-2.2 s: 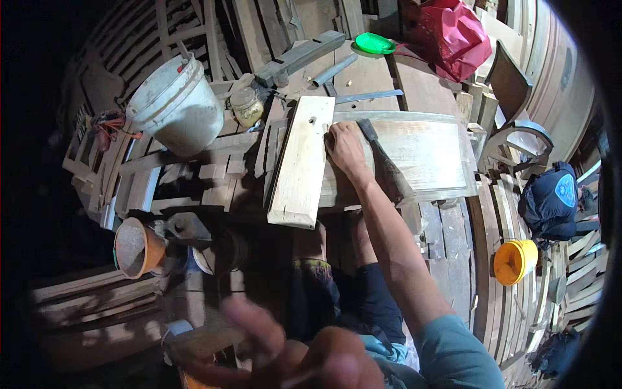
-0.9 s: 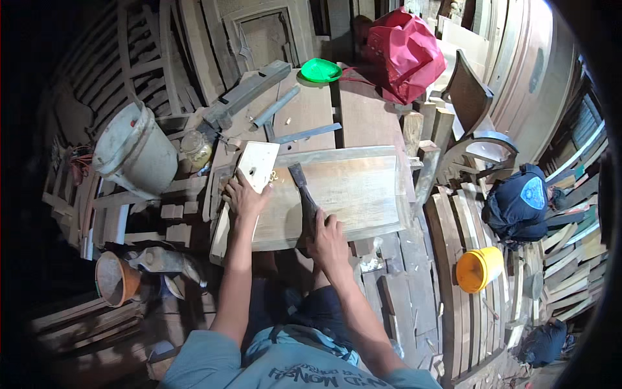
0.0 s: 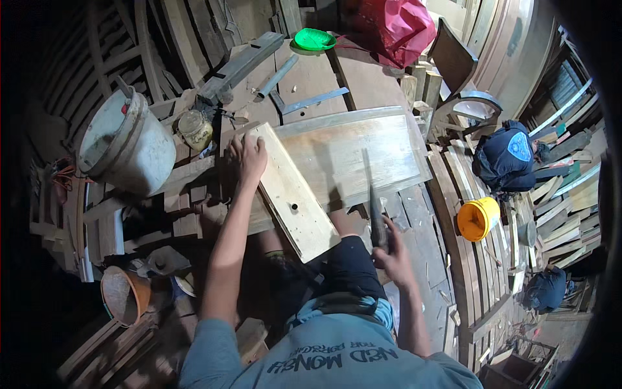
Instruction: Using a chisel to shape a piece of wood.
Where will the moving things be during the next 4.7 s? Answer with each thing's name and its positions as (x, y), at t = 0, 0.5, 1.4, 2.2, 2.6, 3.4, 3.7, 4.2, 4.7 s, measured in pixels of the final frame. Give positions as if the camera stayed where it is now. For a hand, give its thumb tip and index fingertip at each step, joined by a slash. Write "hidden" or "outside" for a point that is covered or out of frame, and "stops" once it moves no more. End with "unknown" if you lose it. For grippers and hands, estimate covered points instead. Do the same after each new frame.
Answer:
pale wooden board with a hole: (289, 193) (279, 188) (274, 193) (278, 190) (278, 189) (275, 189) (270, 187) (272, 190) (286, 194)
large dark chisel: (375, 206) (320, 211) (318, 194) (304, 153) (298, 129) (330, 226) (323, 222) (315, 203) (312, 166)
left hand: (259, 141)/(249, 134) (270, 128)/(260, 120) (266, 127)/(255, 120) (268, 126)/(261, 118) (268, 127)/(261, 119) (271, 122)/(257, 117) (263, 121)/(252, 117) (264, 123)/(255, 118) (269, 128)/(263, 124)
right hand: (374, 252)/(383, 218) (331, 252)/(337, 222) (327, 226)/(333, 198) (307, 188)/(316, 168) (304, 169)/(312, 157) (348, 267)/(348, 236) (338, 264)/(342, 233) (327, 242)/(332, 213) (321, 204)/(327, 181)

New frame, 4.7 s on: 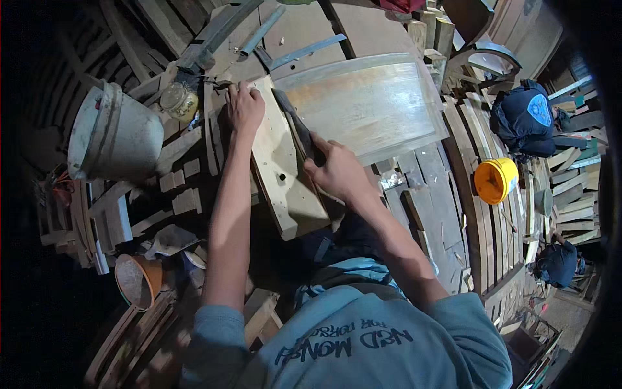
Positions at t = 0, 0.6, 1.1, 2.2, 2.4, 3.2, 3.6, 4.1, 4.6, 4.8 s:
pale wooden board with a hole: (277, 159) (278, 158) (272, 157) (264, 133) (265, 135) (261, 141) (259, 140) (272, 150) (275, 161) (278, 167)
large dark chisel: (299, 126) (290, 109) (371, 152) (329, 184) (319, 175) (315, 182) (302, 160) (302, 144) (306, 146) (309, 147)
left hand: (250, 88)/(244, 84) (249, 91)/(241, 86) (265, 90)/(241, 82) (249, 64)/(236, 64) (252, 63)/(240, 64) (238, 66)/(232, 71) (230, 71)/(230, 73) (238, 77)/(237, 79) (245, 87)/(243, 87) (244, 90)/(245, 89)
right hand: (313, 170)/(319, 141) (300, 140)/(307, 116) (383, 195)/(386, 166) (355, 232)/(351, 197) (346, 227)/(343, 191) (338, 225)/(336, 191) (324, 201)/(322, 168) (323, 184)/(324, 155) stops

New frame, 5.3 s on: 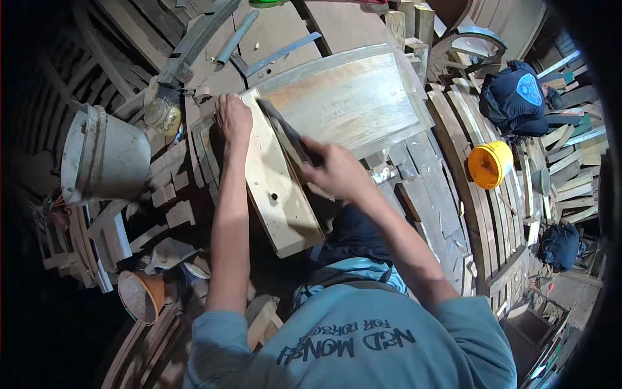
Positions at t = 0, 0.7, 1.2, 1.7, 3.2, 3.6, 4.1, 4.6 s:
pale wooden board with a hole: (271, 173) (266, 172) (257, 158) (254, 162) (270, 155) (264, 158) (256, 164) (264, 164)
large dark chisel: (292, 134) (310, 173) (311, 198) (305, 200) (285, 131) (281, 133) (279, 134) (283, 106)
left hand: (237, 100)/(235, 101) (249, 89)/(235, 95) (237, 79)/(231, 82) (230, 81)/(226, 84) (236, 82)/(234, 84) (236, 83)/(233, 84) (238, 84)/(236, 85) (247, 82)/(244, 84)
right hand: (305, 170)/(306, 142) (338, 211)/(332, 176) (337, 248)/(333, 213) (328, 241)/(324, 204) (301, 171)/(304, 141) (295, 174)/(299, 143) (294, 170)/(298, 141) (294, 141)/(297, 113)

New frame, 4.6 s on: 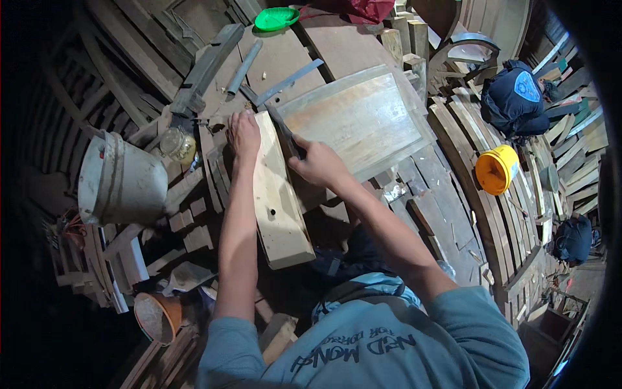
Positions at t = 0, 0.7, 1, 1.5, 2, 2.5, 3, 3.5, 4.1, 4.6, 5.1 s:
pale wooden board with a hole: (271, 190) (273, 184) (271, 168) (273, 195) (281, 188) (282, 189) (279, 191) (273, 187) (268, 181) (275, 182) (277, 181)
large dark chisel: (285, 133) (365, 202) (405, 178) (381, 174) (332, 183) (330, 181) (330, 175) (312, 176) (305, 185) (308, 191) (304, 194)
left hand: (249, 112)/(246, 114) (291, 135)/(274, 110) (331, 158)/(321, 128) (282, 191)/(285, 180) (276, 164)/(261, 148) (257, 166)/(246, 154) (257, 160)/(246, 150) (246, 148)/(233, 138) (242, 139)/(228, 134) (244, 107)/(241, 111) (237, 108)/(234, 114)
right hand: (297, 166)/(299, 139) (377, 241)/(377, 216) (408, 221)/(410, 200) (394, 224)/(396, 195) (345, 225)/(348, 196) (334, 216)/(340, 189) (336, 209)/(338, 182) (321, 207)/(322, 180) (322, 221)/(321, 192) (337, 230)/(331, 204) (330, 233)/(325, 209)

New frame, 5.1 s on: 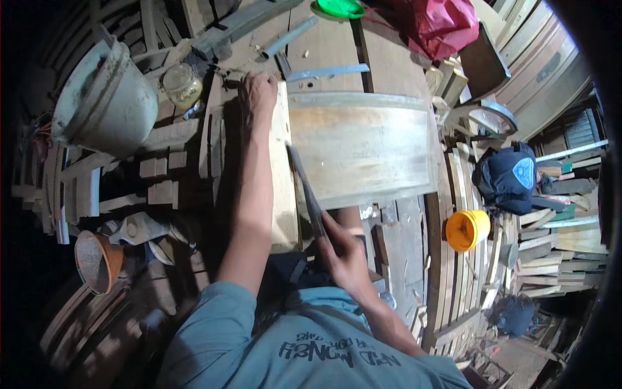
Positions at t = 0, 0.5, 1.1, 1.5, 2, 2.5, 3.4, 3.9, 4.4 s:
pale wooden board with a hole: (275, 165) (275, 159) (271, 163) (265, 165) (266, 165) (268, 162) (261, 169) (258, 159) (254, 167)
large dark chisel: (310, 194) (303, 175) (311, 201) (305, 205) (308, 204) (303, 176) (302, 200) (298, 164) (303, 194)
left hand: (269, 74)/(262, 79) (264, 72)/(257, 74) (256, 67)/(251, 79) (257, 68)/(251, 80) (258, 69)/(253, 80) (264, 70)/(258, 81) (254, 72)/(249, 82) (259, 71)/(251, 81) (254, 71)/(246, 79)
right hand: (323, 243)/(325, 218) (314, 221)/(318, 198) (322, 240)/(322, 217) (317, 252)/(320, 226) (321, 242)/(323, 218) (313, 221)/(316, 199) (316, 235)/(318, 215) (308, 209)/(310, 188) (316, 228)/(318, 209)

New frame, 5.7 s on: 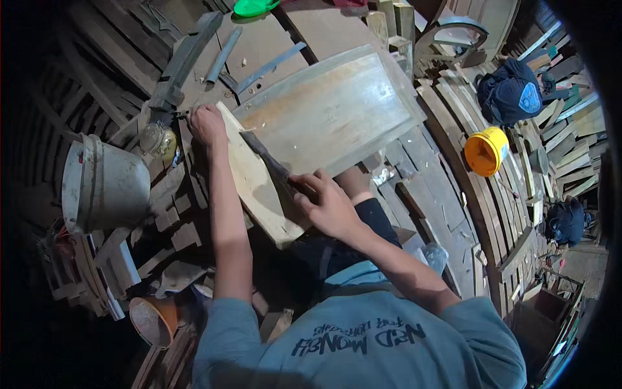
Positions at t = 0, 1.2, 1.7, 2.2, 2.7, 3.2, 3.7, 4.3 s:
pale wooden board with a hole: (253, 175) (249, 168) (248, 166) (259, 163) (246, 166) (266, 189) (266, 178) (255, 172)
large dark chisel: (273, 164) (279, 161) (274, 146) (341, 128) (365, 131) (328, 166) (287, 180) (304, 188)
left hand: (208, 103)/(208, 111) (263, 180)/(237, 173) (268, 177)/(242, 168) (269, 192)/(253, 168) (242, 159)/(222, 155) (241, 138)/(224, 118) (235, 125)/(217, 111) (209, 121)/(198, 111)
right hand: (298, 199)/(295, 180) (304, 186)/(302, 168) (288, 153)/(287, 147) (354, 164)/(357, 138) (382, 177)/(385, 145) (352, 210)/(350, 177) (322, 222)/(309, 188) (341, 227)/(333, 193)

